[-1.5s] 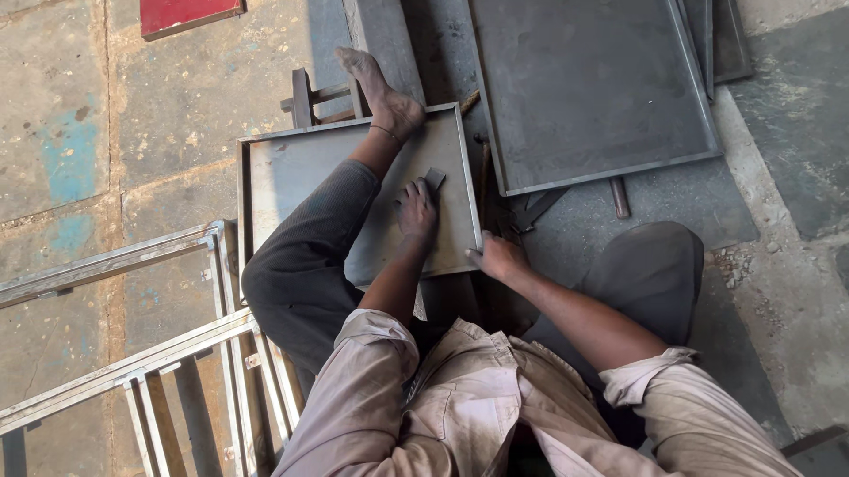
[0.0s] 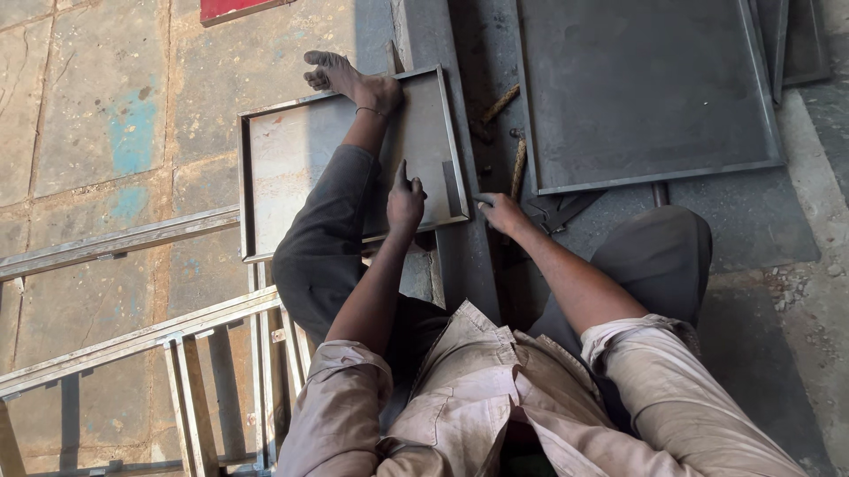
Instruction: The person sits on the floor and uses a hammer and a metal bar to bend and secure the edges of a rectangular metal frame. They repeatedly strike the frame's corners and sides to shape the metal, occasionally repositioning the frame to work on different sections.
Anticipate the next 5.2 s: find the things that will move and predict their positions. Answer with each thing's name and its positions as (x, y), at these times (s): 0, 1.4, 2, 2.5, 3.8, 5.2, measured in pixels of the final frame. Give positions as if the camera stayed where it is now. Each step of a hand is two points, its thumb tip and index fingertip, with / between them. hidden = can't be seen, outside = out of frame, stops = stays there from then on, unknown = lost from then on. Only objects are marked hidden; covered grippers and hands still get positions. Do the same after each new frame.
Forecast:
shallow rectangular steel tray: (350, 166) (314, 135) (379, 99) (421, 61) (414, 41) (376, 55)
ball-peen hammer with yellow patterned handle: (519, 166) (521, 154) (508, 160) (504, 212) (493, 226) (474, 155)
left hand: (416, 181)/(402, 160) (271, 201)/(247, 204) (390, 120)/(304, 70) (450, 113)/(402, 47) (445, 89)/(399, 24) (396, 132)/(400, 124)
right hand: (476, 200)/(473, 190) (518, 185)/(529, 175) (504, 199)/(513, 205) (520, 239)/(535, 220) (507, 247)/(519, 236) (485, 186)/(484, 169)

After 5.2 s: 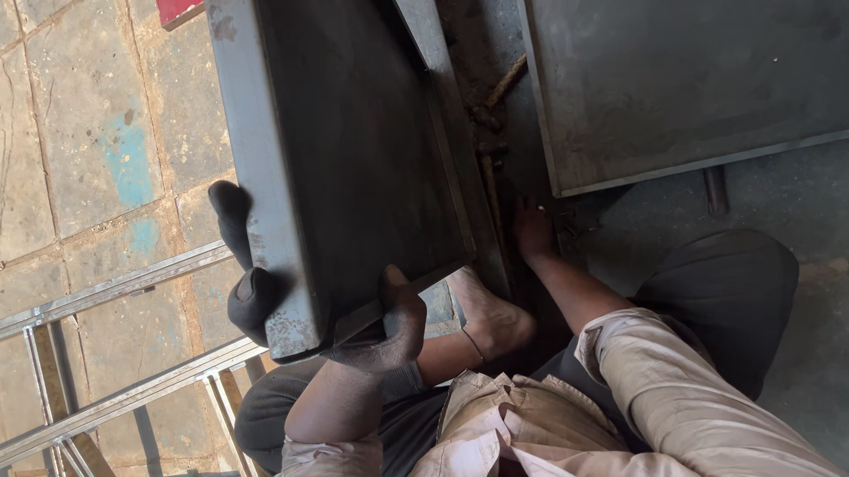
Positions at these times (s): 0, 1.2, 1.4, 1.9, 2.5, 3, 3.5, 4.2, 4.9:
shallow rectangular steel tray: (352, 159) (369, 158) (377, 156) (313, 355) outside outside outside (269, 276) (332, 248)
ball-peen hammer with yellow patterned handle: (491, 192) (491, 192) (491, 192) (491, 192) (520, 96) (464, 149) (486, 62) (476, 151) (509, 199)
left hand: (386, 278)/(389, 269) (395, 264)/(402, 267) (397, 264)/(402, 277) (391, 332)/(279, 348) (431, 316)/(330, 332) (417, 322)/(303, 332) (423, 299)/(311, 293) (256, 298)/(139, 316) (273, 308)/(260, 308)
right hand: (517, 216)/(515, 195) (456, 182)/(457, 160) (447, 151)/(450, 131) (511, 237)/(514, 229) (518, 175)/(525, 160) (485, 192)/(490, 173) (495, 166)/(500, 140) (482, 193)/(489, 184) (517, 235)/(533, 237)

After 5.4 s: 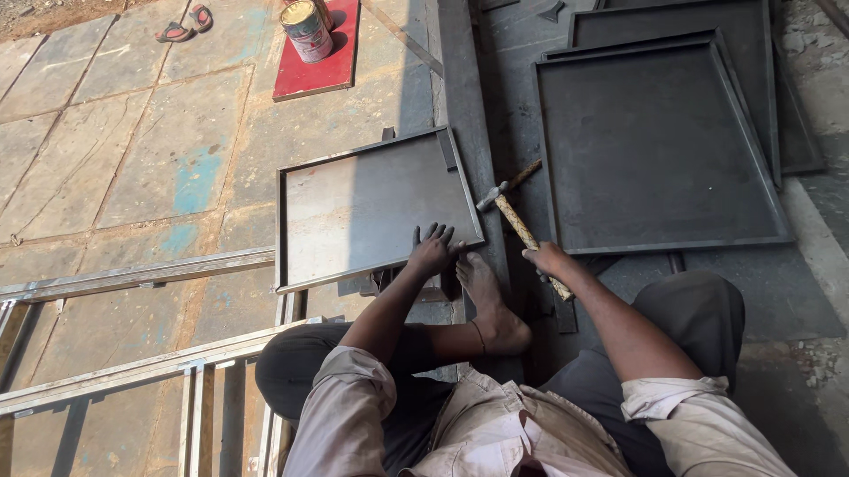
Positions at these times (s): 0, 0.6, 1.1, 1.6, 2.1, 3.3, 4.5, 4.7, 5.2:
shallow rectangular steel tray: (375, 209) (368, 216) (362, 205) (377, 173) stops
ball-peen hammer with yellow patterned handle: (521, 232) (526, 256) (530, 271) (530, 271) (530, 271) (530, 271) (530, 271) (520, 262) (426, 122)
short dark steel block: (447, 150) (447, 150) (447, 150) (438, 145) (437, 199) hidden hidden hidden hidden
flat steel strip: (565, 311) (565, 311) (565, 311) (541, 237) (545, 242) (476, 158) (462, 181) stops
small steel punch: hidden hidden hidden hidden hidden (535, 203) (522, 192) (462, 179) (483, 200)
left hand: (459, 237)/(448, 222) (456, 239)/(444, 240) (447, 257)/(440, 263) (432, 171)/(440, 147) (426, 212)/(435, 200) (492, 177)/(478, 147) (519, 185)/(514, 190) (466, 176)/(457, 177) (480, 192)/(488, 203)
right hand: (521, 247)/(533, 257) (529, 280)/(534, 285) (555, 319)/(562, 315) (539, 273)/(562, 260) (539, 277)/(564, 256) (529, 210)/(536, 212) (569, 259)/(579, 228) (561, 299)/(560, 275) (522, 200)/(516, 159)

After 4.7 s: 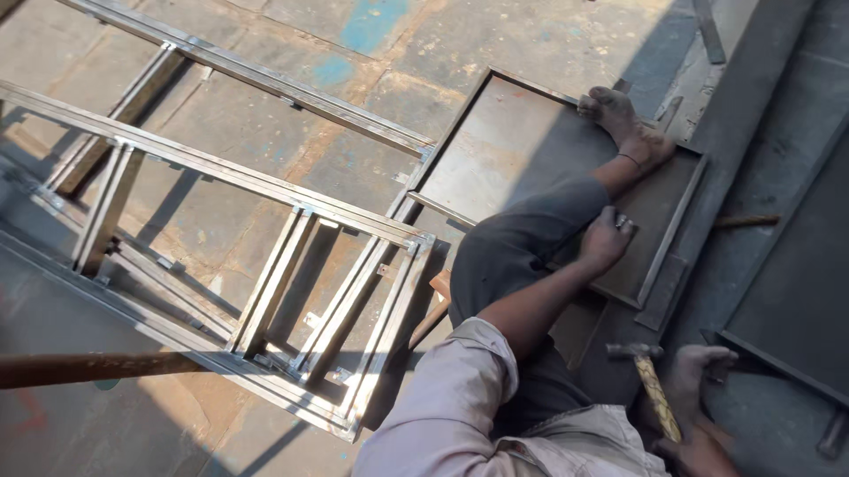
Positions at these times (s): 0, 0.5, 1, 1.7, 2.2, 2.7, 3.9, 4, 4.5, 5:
ball-peen hammer with yellow patterned handle: (653, 391) (788, 283) (756, 287) (793, 320) (796, 314) (719, 341) outside outside outside outside
small steel punch: (622, 223) (621, 252) (621, 257) (613, 272) (606, 268) (637, 228) (655, 169) (664, 176) (666, 230) hidden
left hand: (632, 225)/(617, 215) (627, 245)/(622, 255) (630, 231)/(626, 254) (633, 233)/(626, 261) (634, 252)/(635, 252) (641, 241)/(633, 229) (668, 168)/(657, 172) (673, 177)/(664, 182) (678, 236)/(674, 226) (643, 263)/(646, 227)
right hand: (640, 417)/(652, 389) (737, 365)/(771, 316) (714, 335)/(718, 281) (737, 327)/(705, 277) (730, 333)/(737, 274) (630, 337)/(637, 340) (788, 235)/(792, 239) (739, 290)/(741, 292) (743, 355)/(746, 375) (783, 239)/(777, 260)

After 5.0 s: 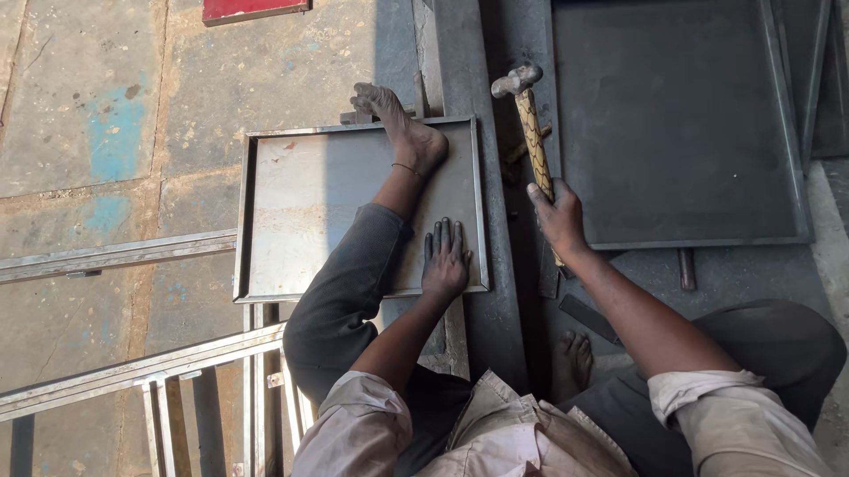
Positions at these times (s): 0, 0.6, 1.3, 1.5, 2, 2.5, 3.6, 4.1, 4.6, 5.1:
ball-peen hammer with yellow patterned handle: (535, 146) (509, 152) (545, 273) (554, 269) (490, 258) (426, 270) (428, 251) (433, 276) (443, 301) (515, 251)
left hand: (469, 254)/(455, 225) (458, 236)/(452, 209) (447, 224)/(442, 199) (451, 229)/(447, 203) (476, 273)/(478, 264) (425, 250)/(415, 251) (434, 239)/(411, 239) (443, 293)/(411, 282) (457, 320)/(436, 303) (487, 275)/(478, 245)
right hand: (526, 189)/(537, 203) (518, 182)/(535, 186) (568, 294)/(579, 277) (568, 295)/(575, 285) (514, 285)/(520, 266) (467, 268)/(476, 238) (469, 275)/(476, 248) (473, 280)/(479, 251) (477, 285)/(485, 252) (496, 242)/(505, 229)

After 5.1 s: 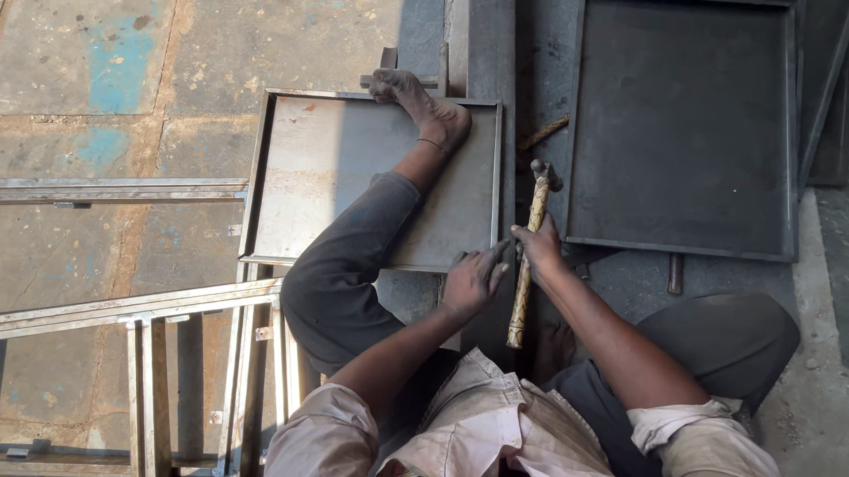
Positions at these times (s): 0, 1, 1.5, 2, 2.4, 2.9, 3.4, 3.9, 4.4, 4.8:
ball-peen hammer with yellow patterned handle: (531, 245) (533, 119) (542, 175) (514, 212) (514, 212) (514, 212) (514, 212) (514, 212) (514, 212) hidden
long flat steel bending bar: (594, 252) (594, 252) (594, 252) (594, 252) (571, 248) (543, 192) (537, 113) (538, 119) (544, 125) (543, 143)
left hand: (504, 267)/(500, 236) (487, 217)/(477, 189) (482, 222)/(474, 197) (479, 220)/(472, 195) (466, 219)/(461, 193) (459, 220)/(461, 191) (457, 222)/(457, 196) (457, 224)/(460, 197) (457, 222)/(462, 194) (461, 216)/(465, 192)
right hand: (515, 234)/(526, 223) (534, 103)/(550, 105) (533, 134)/(537, 149) (529, 243)/(539, 236) (580, 257)/(580, 241) (541, 192)/(544, 187) (512, 119)/(520, 118) (505, 117)/(528, 127) (503, 133)/(528, 146) (505, 146)/(532, 158)

